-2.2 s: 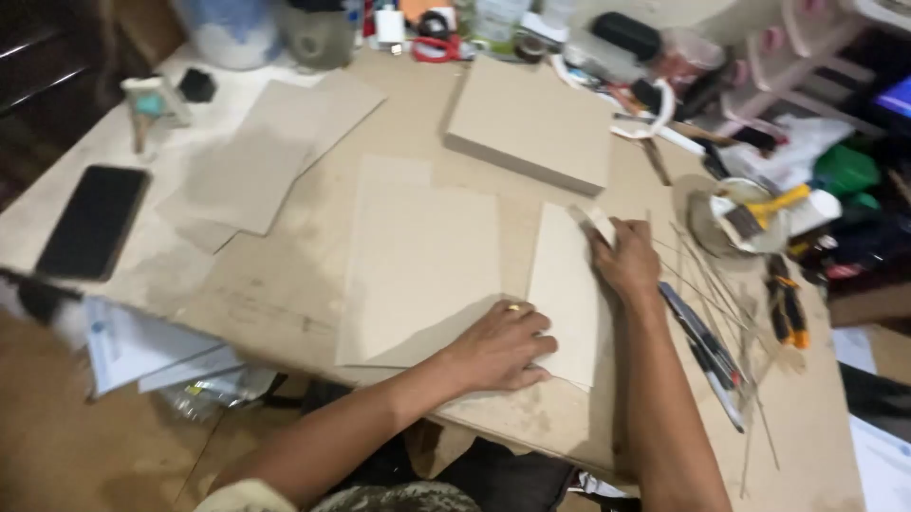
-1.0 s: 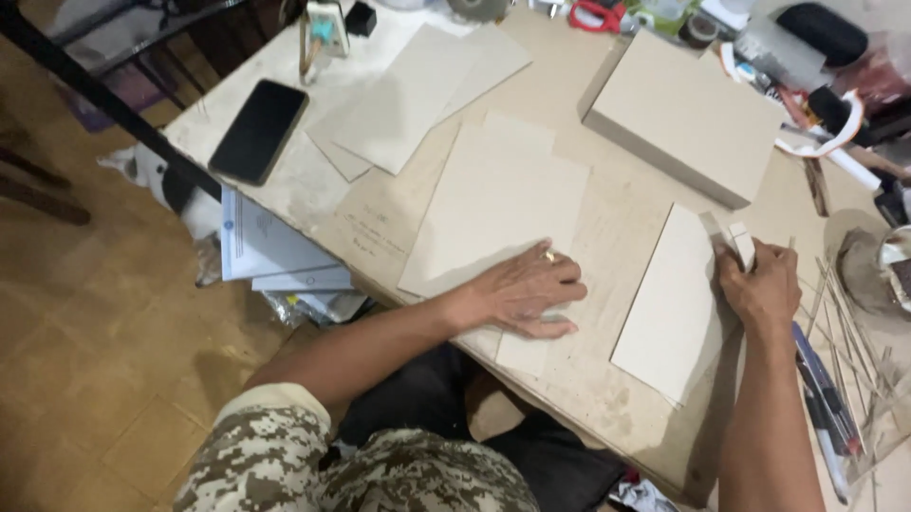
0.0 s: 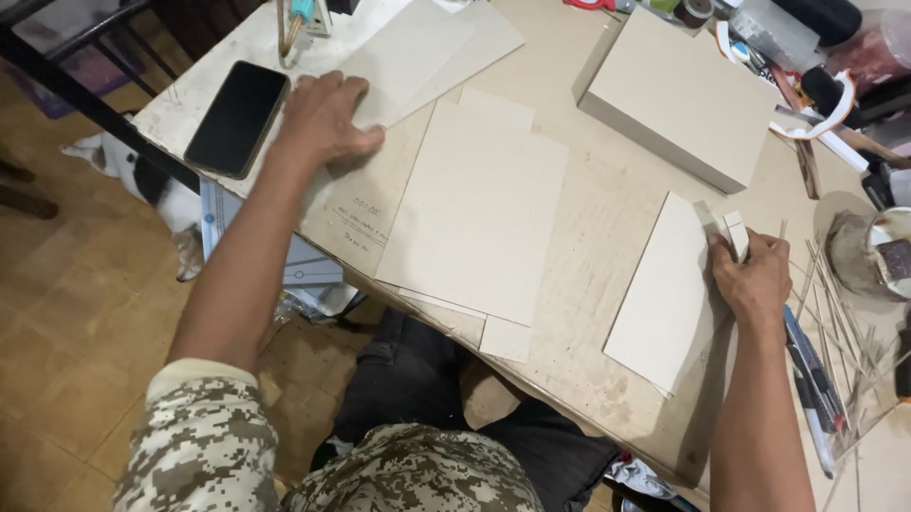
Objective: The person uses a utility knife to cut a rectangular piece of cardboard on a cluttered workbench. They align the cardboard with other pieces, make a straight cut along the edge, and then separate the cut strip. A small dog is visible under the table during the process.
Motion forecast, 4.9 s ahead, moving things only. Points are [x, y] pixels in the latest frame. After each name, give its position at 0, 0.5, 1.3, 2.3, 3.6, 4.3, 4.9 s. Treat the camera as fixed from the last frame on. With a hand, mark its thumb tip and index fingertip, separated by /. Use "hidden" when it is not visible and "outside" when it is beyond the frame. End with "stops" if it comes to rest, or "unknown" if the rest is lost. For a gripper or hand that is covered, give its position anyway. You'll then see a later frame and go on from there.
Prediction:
small marked cardboard strip: [737, 240] [722, 252] [754, 293] [746, 294] [744, 298] [699, 438] [700, 440]
left hand: [381, 130]/[363, 90] [417, 149]/[418, 112] [587, 404]/[603, 370] [580, 397]/[563, 368] [586, 402]/[583, 373] [594, 406]/[600, 373] [565, 405]/[599, 345]
right hand: [717, 240]/[737, 235] [706, 254]/[722, 244] [731, 286]/[742, 261] [727, 296]/[740, 269] [732, 299]/[758, 276] [654, 423]/[660, 397] [667, 434]/[674, 406]

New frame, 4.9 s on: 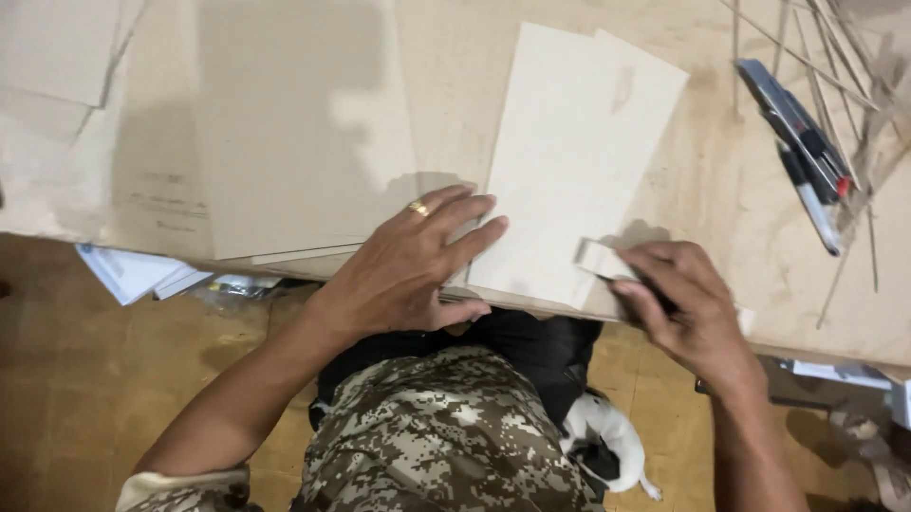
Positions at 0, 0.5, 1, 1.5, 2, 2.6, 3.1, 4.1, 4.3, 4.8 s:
small marked cardboard strip: [658, 284] [658, 268] [668, 224] [658, 301] [872, 284] [894, 321] [853, 355] [729, 378] [761, 349] [714, 347]
rectangular cardboard panel: [538, 164] [538, 164] [538, 164] [560, 184] [612, 221] [665, 256] [692, 272] [550, 219] [544, 239] [580, 236]
right hand: [620, 290]/[620, 256] [660, 280]/[666, 245] [665, 255]/[678, 210] [620, 250]/[621, 210] [841, 204]/[862, 156] [875, 263]/[865, 288] [857, 294]/[857, 341] [711, 329]/[733, 316] [700, 325]/[721, 290] [655, 307]/[658, 309]

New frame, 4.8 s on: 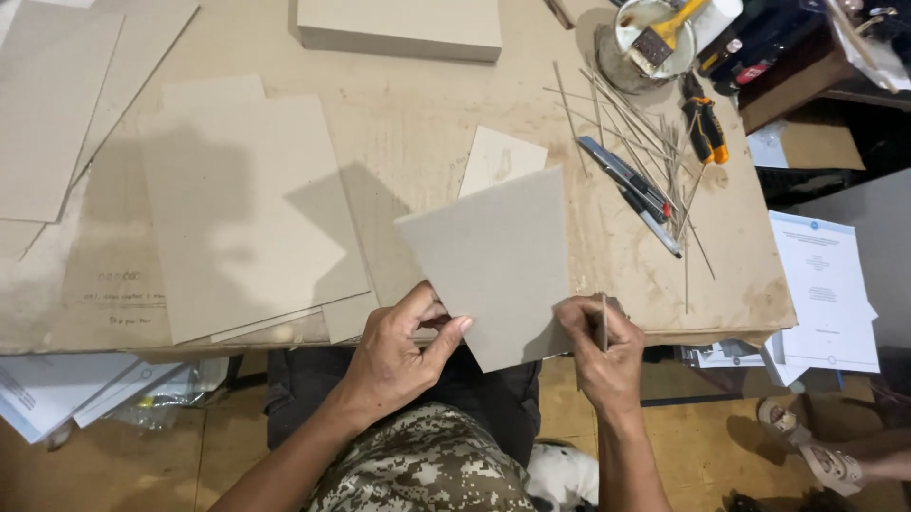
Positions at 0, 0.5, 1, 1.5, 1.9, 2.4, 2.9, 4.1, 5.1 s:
small marked cardboard strip: [604, 323] [586, 290] [577, 281] [578, 296] [563, 293] stops
rectangular cardboard panel: [491, 263] [451, 214] [459, 213] [462, 209] [465, 209] [464, 208] [462, 208] [461, 213] [441, 217]
left hand: [463, 320]/[461, 308] [417, 244]/[404, 209] [432, 227]/[412, 180] [435, 234]/[414, 181] [434, 236]/[412, 184] [430, 237]/[410, 185] [431, 240]/[408, 187] [438, 245]/[423, 192] [409, 249]/[394, 206]
right hand: [557, 303]/[558, 304] [561, 297]/[603, 260] [582, 293]/[579, 262] [548, 302]/[548, 273] [524, 302]/[519, 281] [520, 306]/[516, 286] stops

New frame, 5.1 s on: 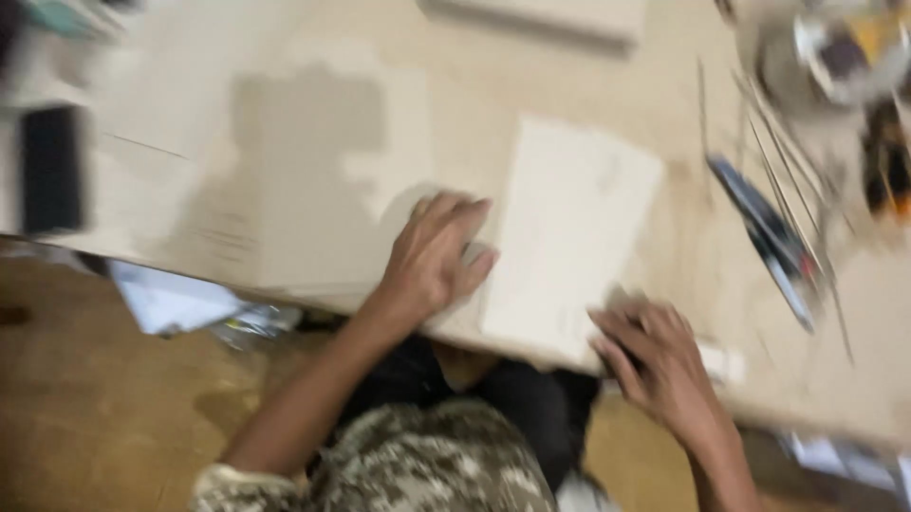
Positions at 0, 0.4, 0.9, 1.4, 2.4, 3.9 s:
small marked cardboard strip: [648, 346] [605, 321] [650, 340] [651, 341] [596, 395] [660, 379]
large cardboard sheet: [349, 185] [349, 185] [349, 185] [349, 185] [349, 185] [400, 204]
long narrow cardboard strip: hidden [418, 301] [418, 301] [418, 301] [418, 301] [642, 210]
left hand: [488, 254]/[483, 205] [241, 202]/[194, 163] [316, 183]/[295, 124] [430, 335]/[432, 294] [388, 309]/[371, 247] [429, 298]/[442, 285]
right hand: [599, 346]/[594, 320] [603, 330]/[600, 305] [604, 341]/[598, 309] [603, 345]/[597, 313] [548, 365]/[555, 311] [617, 371]/[620, 360]

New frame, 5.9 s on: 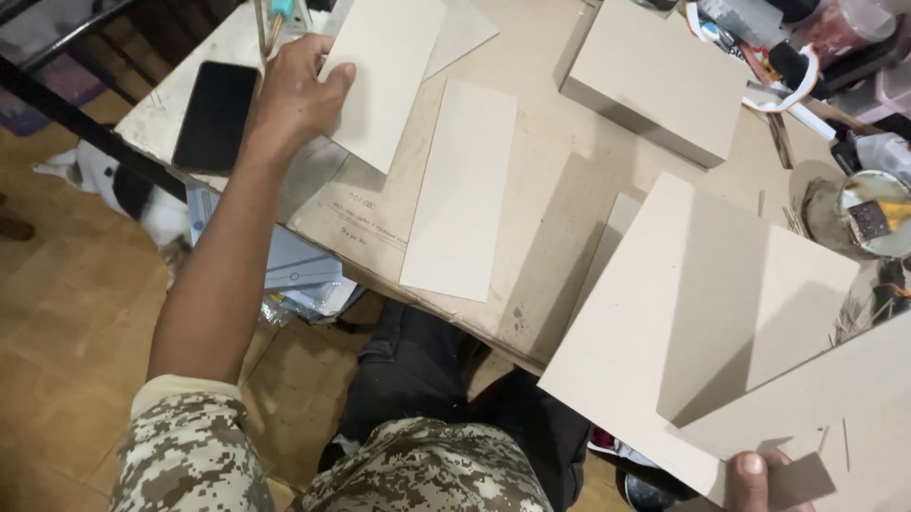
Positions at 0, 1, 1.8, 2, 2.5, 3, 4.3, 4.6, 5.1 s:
small marked cardboard strip: [790, 486] [683, 411] [633, 344] [599, 265] [567, 257] [565, 272] outside outside [727, 484]
large cardboard sheet: [683, 327] [601, 272] [547, 218] [503, 195] [480, 199] [473, 205] stops
long narrow cardboard strip: [826, 405] [765, 203] [721, 126] [591, 111] [517, 145] [497, 176] [819, 364] [814, 386] [798, 339]
medium cardboard sheet: [382, 71] [329, 82] stops
left hand: [348, 63]/[348, 56] [500, 256]/[506, 231] [433, 216]/[434, 186] [415, 217]/[426, 187] [433, 264]/[420, 226] [417, 286]/[416, 244] [583, 371]/[583, 339] [598, 369]/[588, 344] [594, 375]/[599, 344]
right hand: [749, 455]/[748, 463] [674, 371]/[665, 383] [619, 301]/[609, 311] [570, 253]/[566, 255] [543, 253]/[540, 246] [547, 265]/[544, 255] [735, 472]/[745, 477] [747, 480]/[747, 482] [736, 441]/[744, 438]

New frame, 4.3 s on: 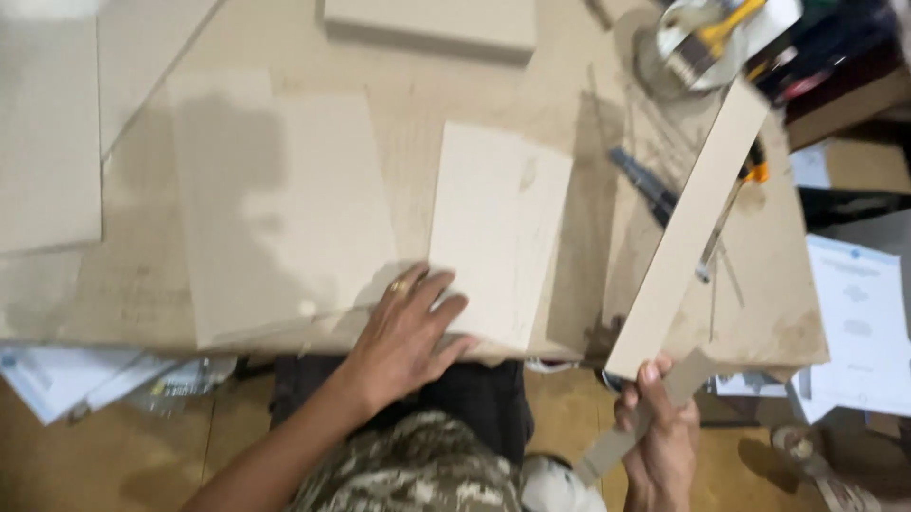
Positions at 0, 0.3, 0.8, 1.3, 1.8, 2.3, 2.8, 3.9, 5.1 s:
small marked cardboard strip: [648, 415] [672, 402] [646, 379] [639, 393] [637, 404] [625, 403] [637, 382] [623, 385] [618, 412]
long narrow cardboard strip: [688, 232] [696, 251] [666, 212] [652, 237] [633, 241] [626, 223] [615, 245] [600, 245] [601, 247]
left hand: [469, 340]/[459, 306] [479, 333]/[463, 310] [479, 339]/[472, 306] [478, 339]/[468, 311] [476, 338]/[466, 305] [466, 340]/[468, 310] [480, 337]/[474, 316] [479, 341]/[475, 315] [489, 342]/[488, 318]
right hand: [646, 368]/[658, 368] [663, 368]/[667, 367] [641, 337]/[650, 329] [636, 348]/[647, 343] [627, 360]/[640, 351] [610, 368]/[620, 351] [611, 358]/[616, 346] [601, 354]/[604, 346] [602, 370]/[610, 358]

